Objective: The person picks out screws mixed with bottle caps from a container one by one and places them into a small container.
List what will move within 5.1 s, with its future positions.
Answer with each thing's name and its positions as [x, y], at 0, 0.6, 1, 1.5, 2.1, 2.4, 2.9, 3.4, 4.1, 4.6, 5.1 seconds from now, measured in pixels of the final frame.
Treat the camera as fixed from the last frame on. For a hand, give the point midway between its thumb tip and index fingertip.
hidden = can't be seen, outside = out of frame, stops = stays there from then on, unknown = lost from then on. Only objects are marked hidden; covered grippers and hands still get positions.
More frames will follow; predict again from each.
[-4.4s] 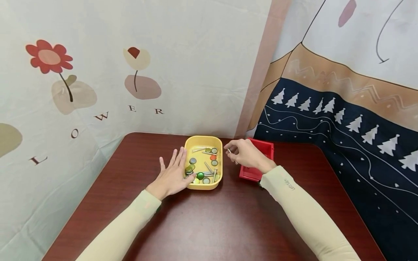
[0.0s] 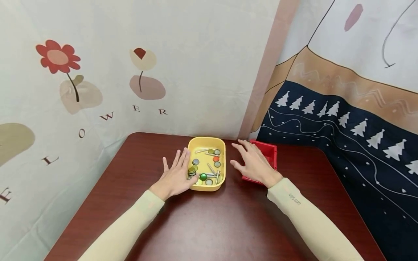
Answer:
long silver screw: [211, 168] [211, 168] [211, 168] hidden hidden hidden hidden [204, 162] [216, 154] [222, 154] [235, 154]
right hand: [226, 154] [207, 163] [201, 170] [204, 176] [197, 169] [199, 167] [200, 168] [201, 165] [206, 157] [212, 156] [226, 153]

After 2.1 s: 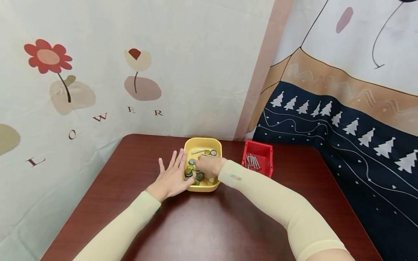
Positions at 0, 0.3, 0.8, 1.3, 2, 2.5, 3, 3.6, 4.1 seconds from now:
long silver screw: hidden hidden hidden [201, 163] [212, 154] [219, 154] [232, 154] [245, 151] [251, 151]
right hand: [194, 170] [195, 168] [196, 168] [197, 165] [203, 157] [209, 157] [222, 153] [236, 150] [243, 149]

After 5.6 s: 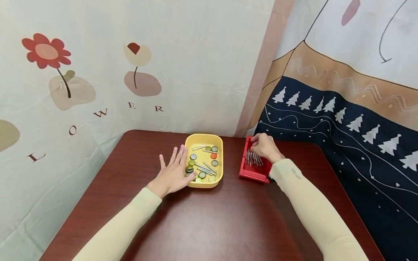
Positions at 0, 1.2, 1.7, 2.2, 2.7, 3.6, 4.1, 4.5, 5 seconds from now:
right hand: [246, 144] [210, 153] [198, 160] [197, 167] [195, 166] [198, 166] [200, 162] [201, 161] [199, 158]

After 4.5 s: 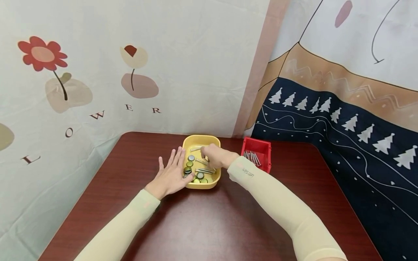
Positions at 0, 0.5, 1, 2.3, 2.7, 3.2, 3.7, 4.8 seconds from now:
long silver screw: [203, 162] [203, 164] [209, 161] [218, 157] [225, 156] [234, 156] [241, 154] [249, 153]
right hand: [199, 162] [197, 159] [198, 158] [208, 157] [215, 154] [224, 153] [232, 151] [243, 149]

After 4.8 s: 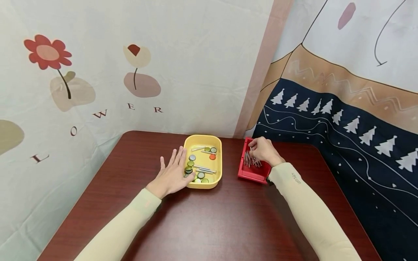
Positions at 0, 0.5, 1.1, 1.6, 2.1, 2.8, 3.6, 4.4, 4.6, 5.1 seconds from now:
right hand: [244, 149] [242, 150] [244, 148] [225, 142] [199, 157] [197, 168] [198, 168] [197, 168] [198, 169] [193, 164]

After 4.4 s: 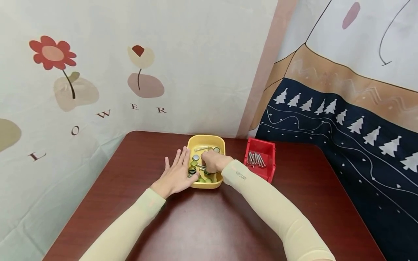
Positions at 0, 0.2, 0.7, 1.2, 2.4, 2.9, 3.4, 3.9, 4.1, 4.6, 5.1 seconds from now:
long silver screw: [204, 167] [204, 168] [203, 163] [207, 158] [247, 149] [256, 151] [251, 157] [252, 158] [252, 158] hidden hidden
right hand: [200, 168] [201, 169] [197, 164] [199, 159] [238, 149] [247, 152] [247, 153] [248, 150] [249, 145] [228, 143] [211, 150]

